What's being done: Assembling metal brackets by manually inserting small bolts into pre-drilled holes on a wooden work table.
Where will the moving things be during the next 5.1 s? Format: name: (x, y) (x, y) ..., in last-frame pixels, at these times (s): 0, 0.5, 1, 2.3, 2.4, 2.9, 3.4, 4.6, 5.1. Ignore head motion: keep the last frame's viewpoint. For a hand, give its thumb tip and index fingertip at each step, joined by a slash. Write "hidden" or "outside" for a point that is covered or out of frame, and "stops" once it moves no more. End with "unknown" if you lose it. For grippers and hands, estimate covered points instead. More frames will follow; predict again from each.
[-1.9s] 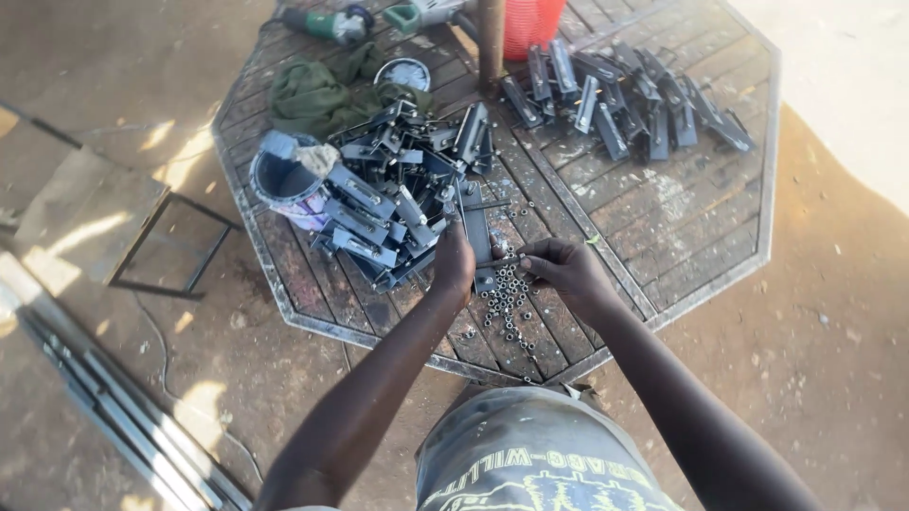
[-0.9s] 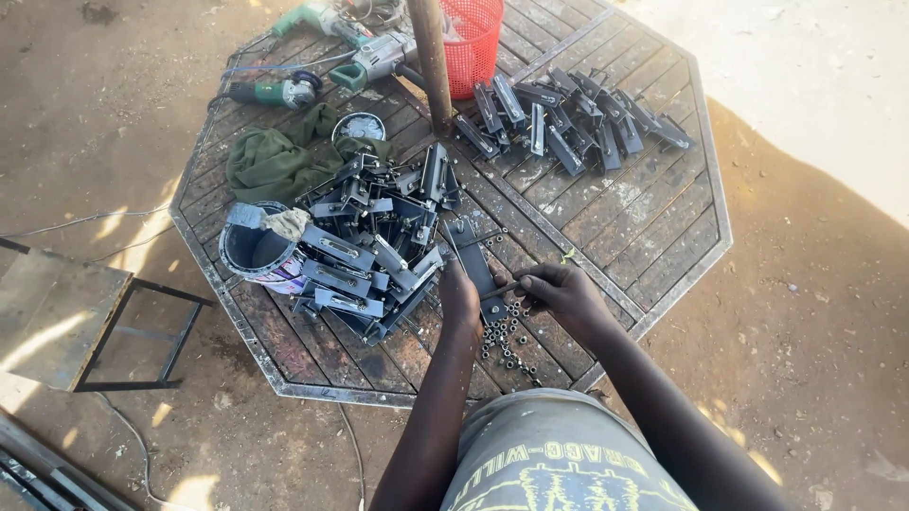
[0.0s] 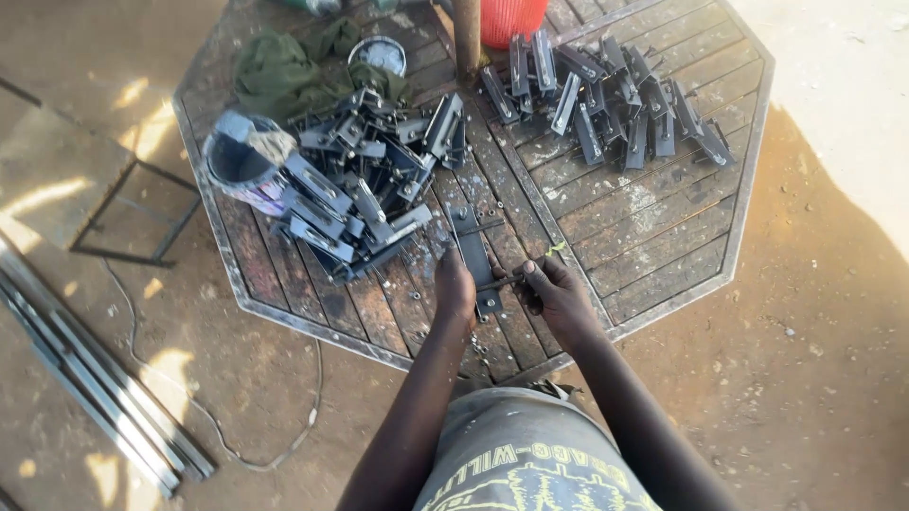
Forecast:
grey metal angle bracket with bolts: (474, 261) (471, 260) (454, 230) (436, 232) (442, 228) (440, 226) (441, 229) (443, 231) (449, 233)
small steel hex nut: (503, 280) (521, 280) hidden hidden (476, 260) (473, 259) (474, 261) stops
left hand: (449, 251)/(456, 252) (441, 256)/(459, 260) (437, 213)/(469, 238) (424, 218)/(451, 237) (426, 209)/(454, 236) (422, 205)/(455, 233) (425, 210)/(455, 234) (425, 210)/(458, 238) (430, 211)/(459, 230)
right hand: (527, 268)/(519, 275) (518, 287)/(519, 278) (491, 250)/(483, 277) (475, 252)/(464, 279) (477, 257)/(467, 275) (475, 257)/(473, 255) (467, 267)/(474, 256) (474, 270)/(476, 261) (482, 256)/(476, 276)

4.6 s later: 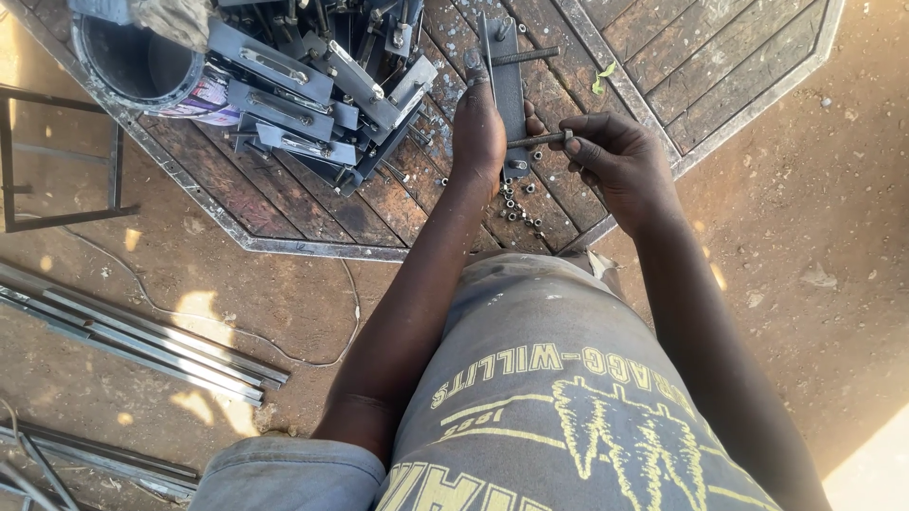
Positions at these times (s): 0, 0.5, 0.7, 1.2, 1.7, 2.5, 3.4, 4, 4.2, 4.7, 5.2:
grey metal angle bracket with bolts: (506, 95) (512, 95) (514, 95) (509, 94) (512, 94) (519, 97) (520, 96) (538, 112) (543, 115) (541, 118) (548, 122)
small steel hex nut: (568, 135) (571, 139) (573, 141) (564, 139) (567, 141) (573, 143) (572, 142) (582, 162) (586, 166) (582, 171) (585, 179)
left hand: (472, 68)/(529, 101) (479, 66)/(522, 85) (479, 66)/(524, 91) (474, 63)/(520, 89) (477, 65)/(523, 90) (485, 64)/(537, 99) (492, 65)/(539, 99) (509, 77)/(549, 113) (513, 75)/(553, 116) (510, 73)/(555, 120) (523, 83)/(564, 123)
right hand: (568, 145)/(565, 130) (577, 121)/(571, 154) (577, 116)/(576, 158) (560, 132)/(562, 145) (559, 130)/(557, 158) (580, 116)/(572, 175) (643, 106)/(622, 119) (616, 109)/(598, 94) (604, 106)/(608, 88) (597, 96)/(607, 85) (625, 67)/(605, 119)

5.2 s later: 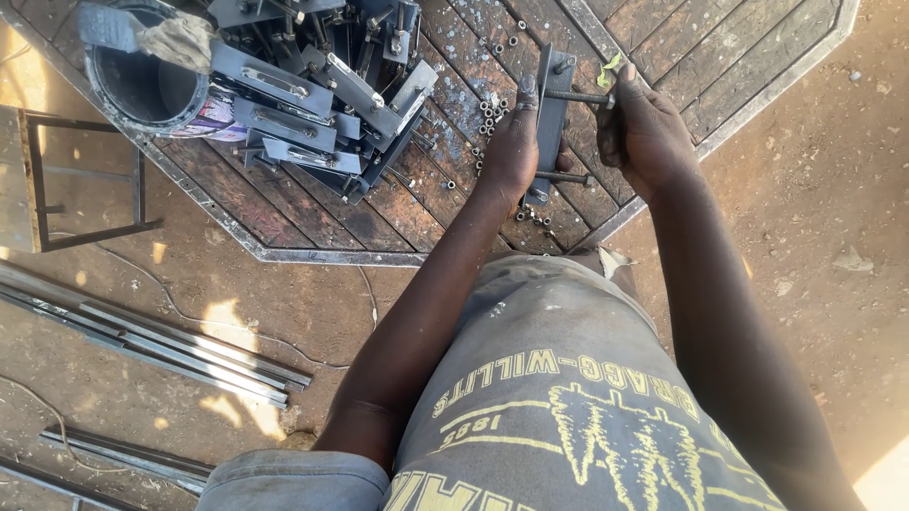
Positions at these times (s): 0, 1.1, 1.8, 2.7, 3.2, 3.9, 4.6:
grey metal angle bracket with bolts: (550, 125) (514, 109) (493, 114) (480, 73) (483, 79) (506, 119) (509, 125)
small steel hex nut: (591, 180) (557, 155) (539, 150) (528, 105) (530, 109) (556, 142) hidden
small steel hex nut: (611, 101) (567, 74) (537, 78) (521, 36) (524, 41) (544, 74) (545, 86)
small steel hex nut: hidden hidden hidden hidden hidden (579, 103) (553, 171)
left hand: (522, 86)/(566, 125) (486, 73)/(535, 104) (462, 88)/(486, 108) (467, 58)/(494, 72) (465, 56)/(496, 75) (485, 93)/(515, 112) (494, 104)/(514, 115)
right hand: (626, 65)/(608, 119) (552, 111)/(558, 78) (531, 179)/(533, 155) (536, 148)/(541, 142) (527, 170)/(537, 149) (586, 100)/(577, 98) (556, 181)/(556, 165)

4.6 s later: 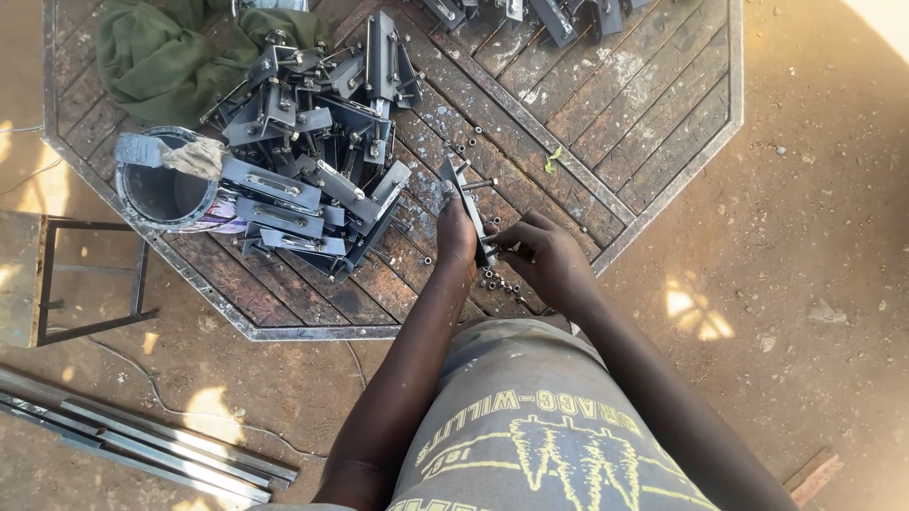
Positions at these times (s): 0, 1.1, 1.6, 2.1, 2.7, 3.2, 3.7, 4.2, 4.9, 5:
grey metal angle bracket with bolts: (469, 213) (468, 207) (473, 205) (466, 206) (472, 205) (477, 205) (491, 212) (506, 223) stops
small steel hex nut: hidden hidden hidden hidden hidden hidden (524, 242) (532, 261) stops
small steel hex nut: (494, 182) (496, 176) (500, 174) (495, 173) (503, 175) (507, 175) (528, 190) (551, 207) hidden hidden
small steel hex nut: (497, 248) (498, 241) (506, 238) (494, 241) (496, 244) (493, 240) (504, 255) (507, 272) stops
small steel hex nut: hidden hidden hidden hidden hidden hidden hidden (545, 164) (531, 180) (532, 178)
left hand: (454, 197)/(472, 205) (458, 196)/(473, 203) (457, 188)/(479, 199) (452, 189)/(475, 197) (457, 192)/(482, 204) (462, 186)/(487, 201) (476, 190)/(497, 203) (503, 190)/(520, 214) (503, 190)/(519, 223) (505, 187)/(522, 224)
right hand: (501, 255)/(499, 243) (496, 245)/(499, 236) (501, 243)/(500, 234) (504, 242)/(508, 225) (499, 230)/(509, 233) (489, 246)/(494, 236) (541, 201)/(530, 183) (544, 173)/(538, 154) (532, 186)/(532, 174) (532, 185)/(532, 175)

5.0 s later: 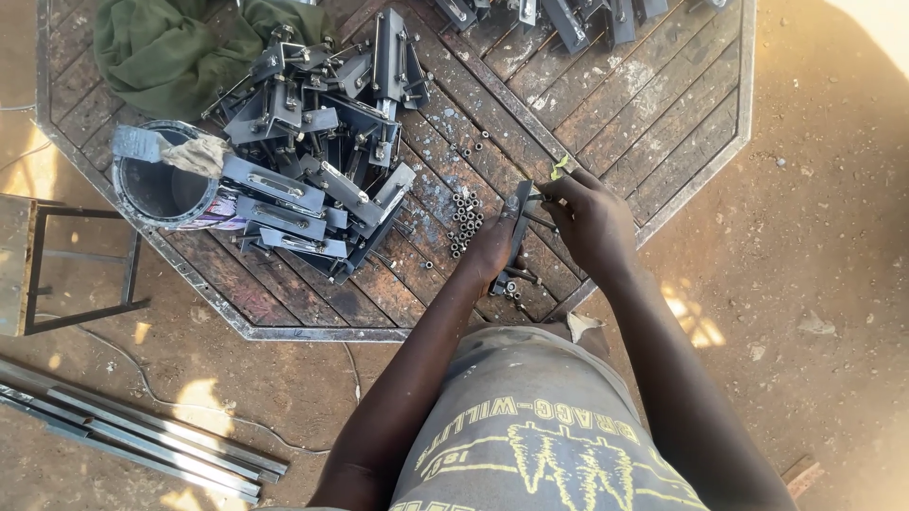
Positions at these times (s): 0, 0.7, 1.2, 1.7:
right hand: (544, 203)/(545, 192) (539, 204)/(541, 182) (546, 209)/(558, 197) (548, 212)/(571, 201)

